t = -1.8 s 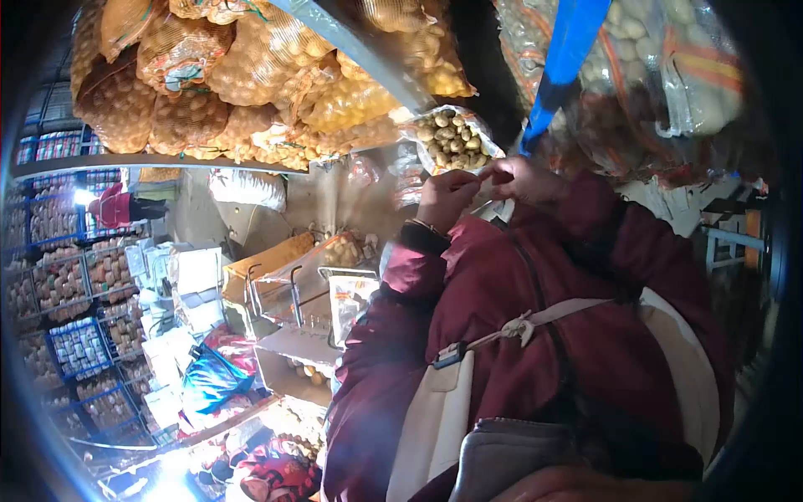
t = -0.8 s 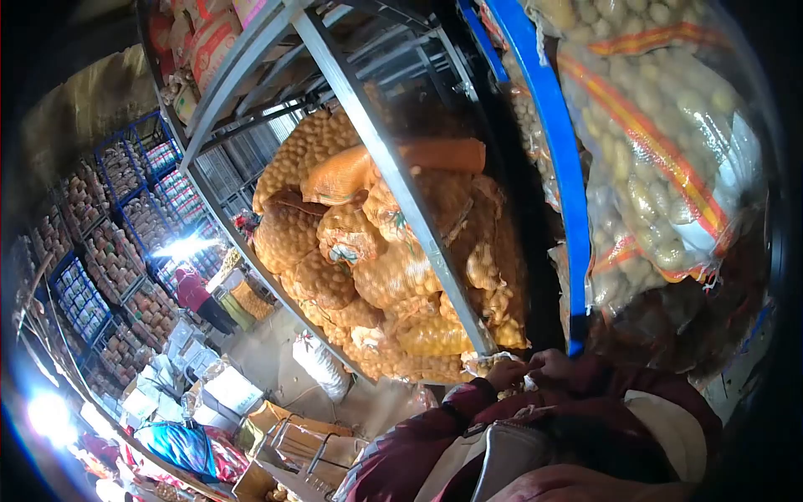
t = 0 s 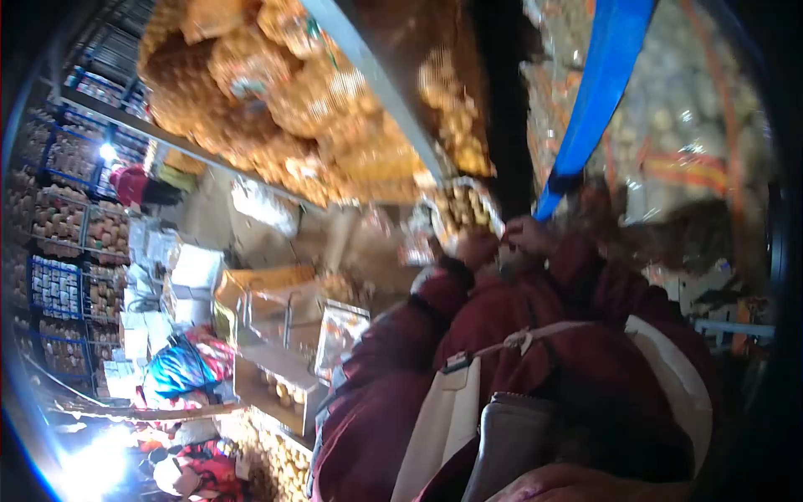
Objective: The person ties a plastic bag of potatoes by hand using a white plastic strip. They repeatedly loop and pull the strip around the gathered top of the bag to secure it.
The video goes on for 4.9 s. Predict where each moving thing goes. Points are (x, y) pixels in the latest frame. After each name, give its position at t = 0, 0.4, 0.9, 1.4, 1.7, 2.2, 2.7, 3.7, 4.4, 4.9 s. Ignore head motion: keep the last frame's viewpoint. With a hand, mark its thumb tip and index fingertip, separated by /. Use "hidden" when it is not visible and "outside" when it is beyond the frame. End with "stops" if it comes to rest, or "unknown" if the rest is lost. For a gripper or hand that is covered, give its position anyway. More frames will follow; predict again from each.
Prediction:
white plastic strip: (501, 241) (474, 224) (495, 189) (488, 184) (483, 186) (480, 186) (479, 186) hidden hidden hidden
left hand: (498, 242)/(496, 249) (455, 231)/(456, 230) (456, 204)/(460, 207) (479, 188)/(478, 192) stops
right hand: (508, 240)/(505, 243) (487, 216)/(488, 217) (504, 191)/(503, 192) (493, 181)/(494, 183) (488, 183)/(489, 185) (485, 184)/(484, 184) stops

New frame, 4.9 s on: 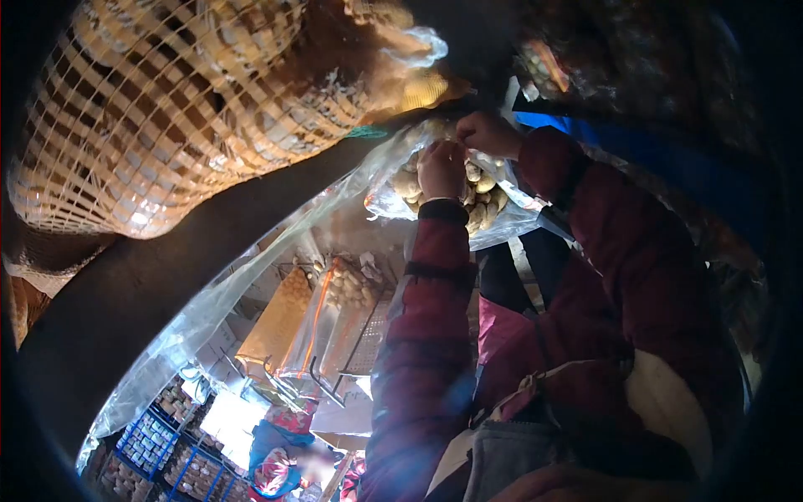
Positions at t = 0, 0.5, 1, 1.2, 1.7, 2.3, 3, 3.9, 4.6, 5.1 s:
white plastic strip: hidden (441, 233) (438, 225) (426, 239) (465, 190) (455, 191) (447, 179) (421, 241) (417, 332) (446, 290)
clear plastic bag of potatoes: (464, 191) (436, 186) (438, 187) (439, 186) (438, 189) (444, 185) (451, 186) stops
left hand: (458, 147)/(457, 147) (436, 239)/(436, 238) (434, 235)/(426, 237) (427, 246)/(430, 246) (419, 256)/(422, 258) (419, 266)/(424, 260) (410, 278)/(411, 277) (399, 340)/(404, 337) (359, 400)/(372, 393) (339, 346)/(340, 333)
right hand: (463, 146)/(461, 145) (449, 229)/(441, 221) (444, 220)/(447, 217) (437, 229)/(438, 227) (422, 251)/(423, 249) (427, 250)/(426, 249) (465, 126)/(465, 125) (488, 206)/(477, 202) (496, 249)/(501, 243) (567, 209)/(549, 223)

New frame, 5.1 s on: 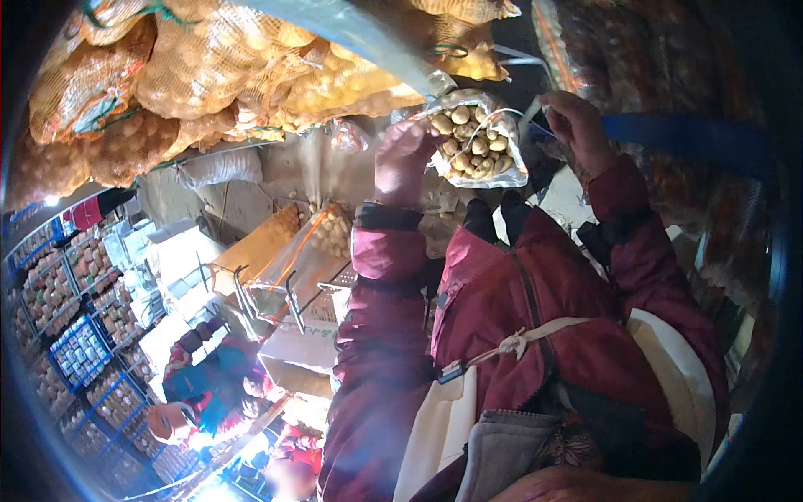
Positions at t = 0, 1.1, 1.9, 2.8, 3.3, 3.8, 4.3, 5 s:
white plastic strip: (492, 117) (483, 127) (486, 122) (486, 125) (486, 120) (495, 106) (496, 107) (461, 168)
left hand: (413, 138)/(416, 132) (461, 104)/(462, 105) (466, 96)/(467, 99) (471, 98)/(470, 100) (470, 89)/(471, 93) (485, 92)/(481, 91) (373, 159)/(384, 176) (489, 199)/(488, 209)
right hand: (556, 99)/(547, 109) (474, 99)/(474, 98) (482, 97)/(478, 94) (481, 101)/(481, 101) (473, 84)/(475, 90) (496, 66)/(497, 74) (540, 136)/(534, 145) (495, 198)/(496, 199)

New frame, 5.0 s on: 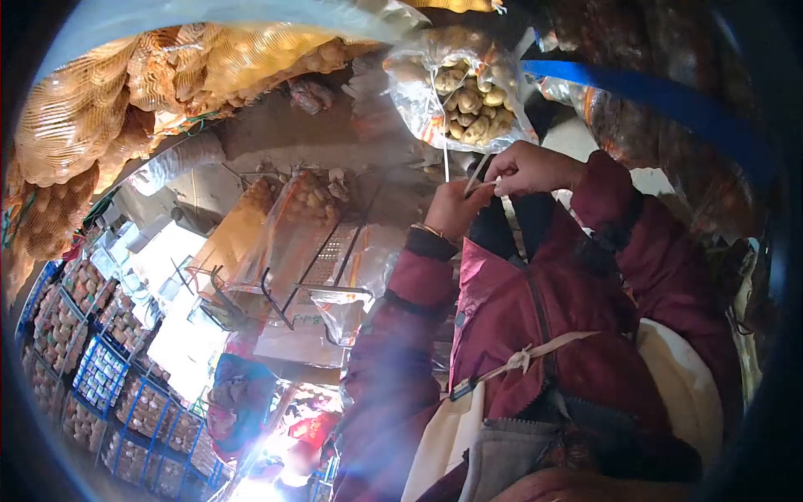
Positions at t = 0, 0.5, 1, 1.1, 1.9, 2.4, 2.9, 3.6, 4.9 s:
white plastic strip: (445, 144) (453, 93) stops
left hand: (490, 188)/(488, 199) (456, 139)/(457, 152) (446, 163)/(447, 173) (446, 161)/(448, 171) (462, 146)/(468, 155) (464, 148)/(467, 156) (453, 162)/(456, 174) stops
right hand: (500, 190)/(500, 190) (489, 125)/(487, 122) (467, 144)/(470, 143) (467, 142)/(470, 143) (477, 152)/(481, 154) (476, 152)/(476, 150) (476, 142)/(476, 142) (460, 145)/(462, 142) (445, 147)/(450, 146)

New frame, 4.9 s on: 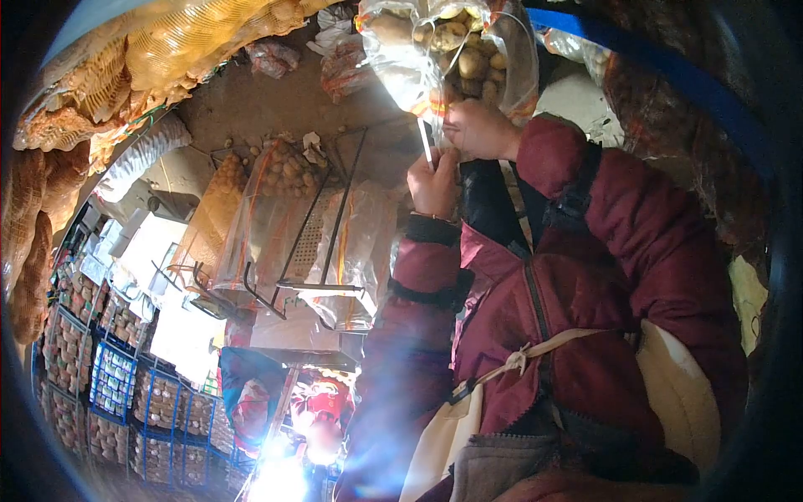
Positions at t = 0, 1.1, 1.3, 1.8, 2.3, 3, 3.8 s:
left hand: (451, 152)/(454, 164) (452, 153)/(454, 167) (445, 157)/(449, 165) (436, 151)/(439, 154) (418, 155)/(424, 158) (440, 148)/(445, 144) (438, 146)/(439, 144)
right hand: (443, 129)/(450, 125) (439, 134)/(431, 125) (443, 140)/(434, 129) (454, 139)/(451, 137) (456, 147)/(455, 142) (462, 130)/(460, 127) (450, 140)/(454, 136)

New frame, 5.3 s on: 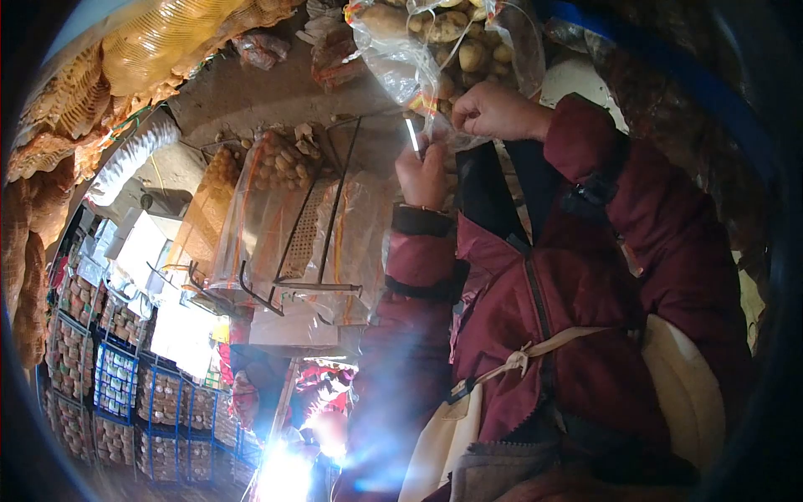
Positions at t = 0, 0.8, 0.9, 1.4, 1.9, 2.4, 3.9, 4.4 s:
right hand: (469, 128)/(463, 127) (465, 133)/(463, 129) (462, 132)/(461, 128) (463, 123)/(464, 121) (468, 122)/(469, 119) (465, 126)/(465, 123) (462, 126)/(460, 126) (456, 140)/(453, 135)

